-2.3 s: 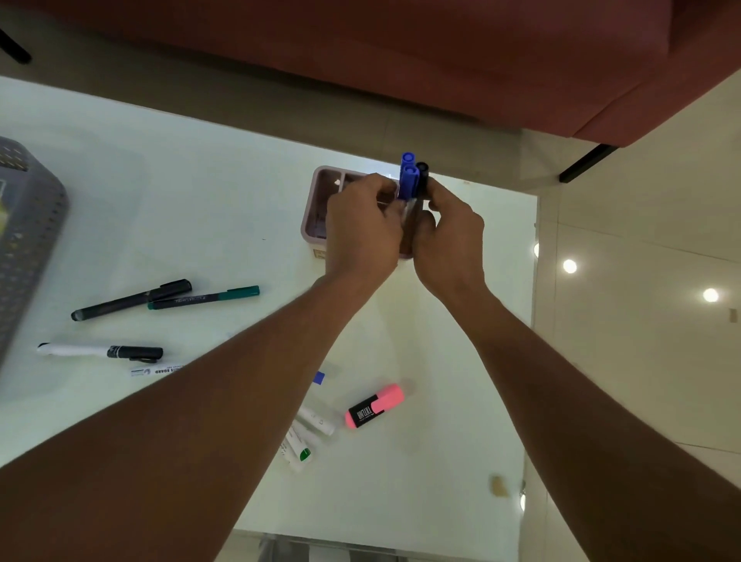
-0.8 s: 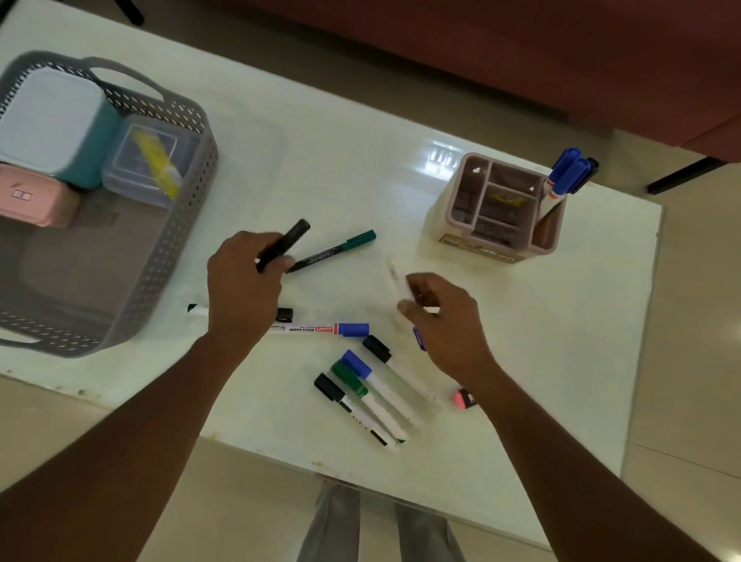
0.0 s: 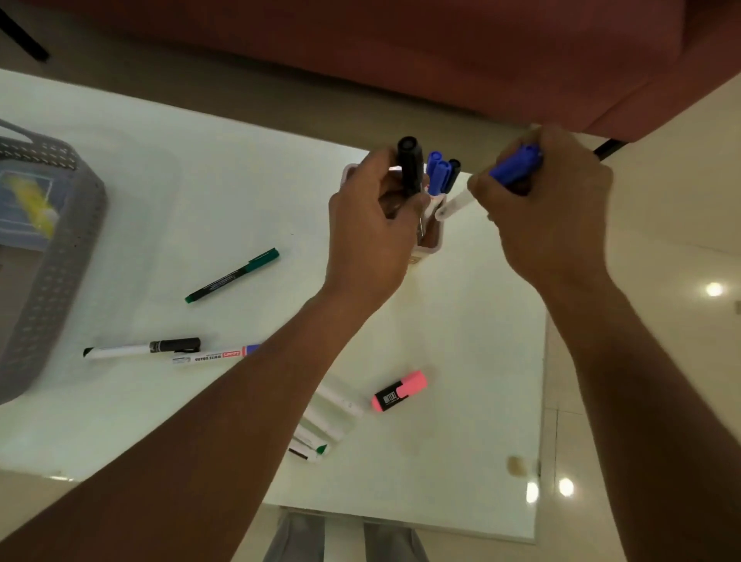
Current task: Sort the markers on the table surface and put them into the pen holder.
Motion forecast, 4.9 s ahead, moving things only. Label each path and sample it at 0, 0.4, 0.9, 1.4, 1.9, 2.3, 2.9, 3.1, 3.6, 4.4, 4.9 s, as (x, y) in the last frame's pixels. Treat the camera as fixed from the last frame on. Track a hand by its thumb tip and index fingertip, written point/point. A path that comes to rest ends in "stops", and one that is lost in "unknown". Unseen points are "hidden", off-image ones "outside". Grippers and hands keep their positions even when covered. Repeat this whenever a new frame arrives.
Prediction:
all-black marker: (410, 176) (421, 203) (440, 215) stops
white marker with blue clip cap: (489, 183) (439, 187) (434, 196) stops
white marker with black cap: (333, 396) (333, 396) (333, 396) (333, 396) (325, 352) (466, 194) (429, 221) stops
plain white marker with blue cap: (320, 422) (320, 422) (320, 422) (320, 422) (320, 422) (320, 422) (320, 422) (320, 422) (287, 400) (340, 252) (384, 127)
white marker with green cap: (308, 438) (308, 438) (308, 438) (308, 438) (308, 438) (308, 438) (308, 438) (308, 438) (308, 438) (318, 253) (364, 121)
white marker with black cap: (299, 452) (299, 452) (299, 452) (299, 452) (299, 452) (299, 452) (299, 452) (299, 452) (299, 452) (315, 262) (356, 135)
left hand: (425, 190)/(412, 157) (427, 218)/(429, 191) (425, 242)/(421, 218) (321, 343)/(316, 332) (311, 364)/(309, 350) (421, 231)/(435, 198) (397, 244)/(411, 217) (367, 276)/(374, 257) (232, 442)/(223, 449) (310, 265)/(316, 253) (361, 140)/(361, 125)
right hand: (477, 171)/(503, 162) (447, 204)/(449, 179) (459, 241)/(454, 216) (367, 352)/(357, 344) (331, 377)/(341, 378) (442, 220)/(442, 210) (444, 250)/(447, 233) (419, 278)/(418, 263) (290, 424)/(296, 406) (323, 277)/(316, 253) (358, 138)/(368, 118)

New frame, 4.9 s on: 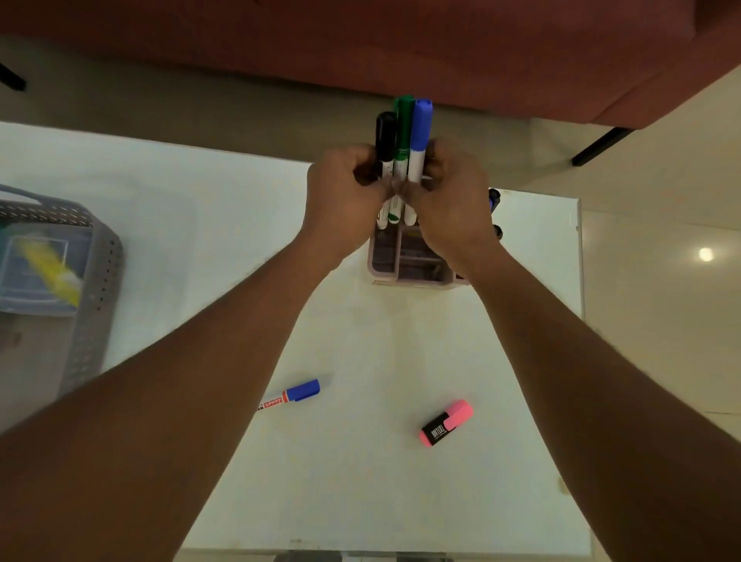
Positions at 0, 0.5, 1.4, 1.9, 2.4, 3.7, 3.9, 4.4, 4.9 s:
plain white marker with blue cap: (417, 160) (424, 155) (432, 150) (389, 206) (397, 234) (394, 242) stops
white marker with green cap: (401, 159) (396, 261) stops
white marker with black cap: (386, 168) (384, 169) (380, 224) (378, 254) (383, 256) (382, 264) stops
thin dark green pen: (264, 321) (264, 321) (264, 321) (264, 321) (264, 321) (272, 315) (271, 326) (312, 267) (380, 196)
blue-capped marker with red label: (278, 400) (278, 400) (278, 400) (278, 400) (278, 400) (278, 400) (267, 403) (359, 319) (406, 182)
left hand: (399, 179)/(396, 162) (399, 180)/(397, 152) (421, 208)/(401, 177) (371, 228)/(384, 200) (381, 265)/(387, 238) (293, 313)/(286, 293) (274, 332)/(273, 311) (311, 273)/(312, 260) (375, 197)/(379, 178)
right hand: (394, 177)/(402, 154) (408, 176)/(410, 153) (421, 155)/(426, 143) (405, 199)/(397, 180) (423, 259)/(405, 226) (305, 396)/(294, 371) (296, 411)/(287, 382) (361, 313)/(365, 296) (407, 166)/(409, 151)

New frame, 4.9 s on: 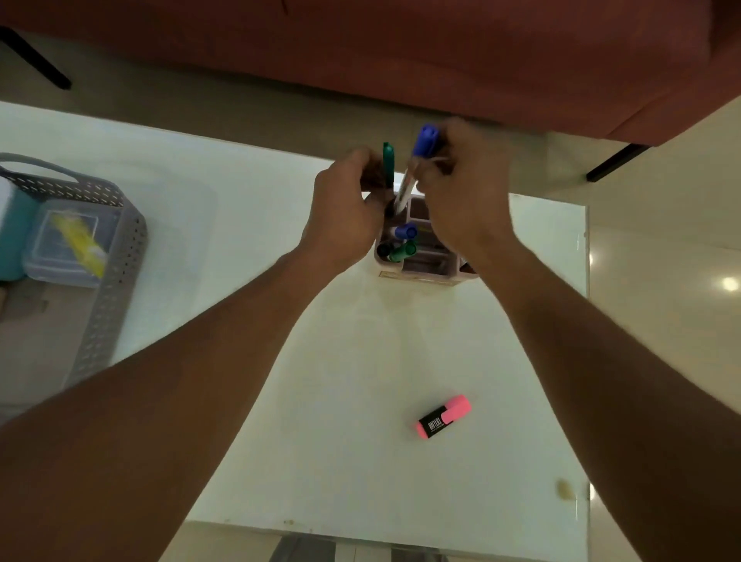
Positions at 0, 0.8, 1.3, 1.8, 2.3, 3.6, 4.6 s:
plain white marker with blue cap: (401, 233) (406, 233) (394, 215) (401, 217) (404, 225) hidden (387, 226)
thin dark green pen: (389, 185) (393, 230) (393, 224) (394, 218) (394, 211) stops
blue-capped marker with red label: (413, 170) (408, 191) stops
left hand: (384, 187)/(389, 169) (370, 220)/(388, 202) (375, 198)/(397, 183) (364, 227)/(395, 213) (346, 229)/(366, 182) (394, 232)/(398, 201) (365, 225)/(379, 216)
right hand: (415, 157)/(419, 143) (418, 241)/(401, 214) (405, 203)/(399, 200) (426, 187)/(421, 188) (405, 207)/(408, 197) (398, 218)/(398, 206) (451, 219)/(441, 198)

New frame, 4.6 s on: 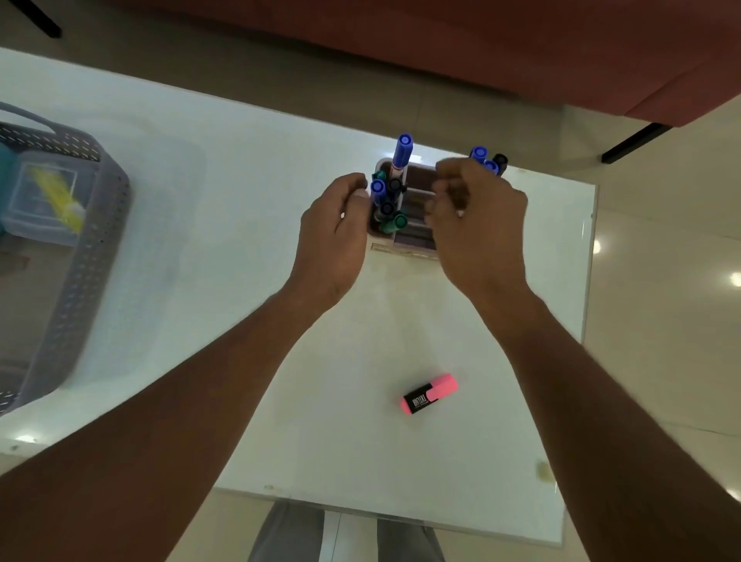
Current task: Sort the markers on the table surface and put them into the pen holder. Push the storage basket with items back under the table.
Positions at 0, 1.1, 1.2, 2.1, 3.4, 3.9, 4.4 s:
pink highlighter: (428, 394) (481, 132) (463, 108) outside stops
mauve pen holder: (418, 212) (418, 212) (418, 212) (417, 213) outside (86, 309) (2, 498)
left hand: (354, 190)/(370, 182) (406, 117)/(440, 126) (364, 93)/(395, 106) (351, 178)/(395, 184) outside outside outside
right hand: (446, 187)/(437, 164) (481, 107)/(489, 105) (453, 94)/(474, 86) (496, 216)/(469, 216) outside outside outside/(30, 334)

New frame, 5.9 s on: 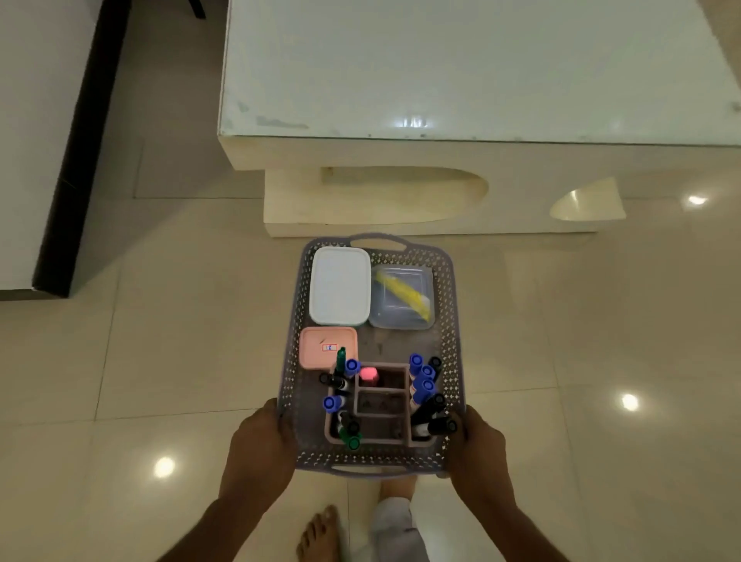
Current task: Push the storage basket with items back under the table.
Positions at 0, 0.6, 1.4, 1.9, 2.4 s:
gray perforated storage basket: (373, 355) (370, 278) (374, 212) (373, 202) (371, 169)
left hand: (283, 409)/(290, 419) (315, 321)/(319, 329) (328, 250)/(328, 253) (311, 226)/(338, 243) (314, 182)/(342, 196)
right hand: (452, 417)/(440, 425) (438, 311)/(431, 318) (412, 247)/(413, 248) (417, 233)/(397, 236) (417, 185)/(396, 191)

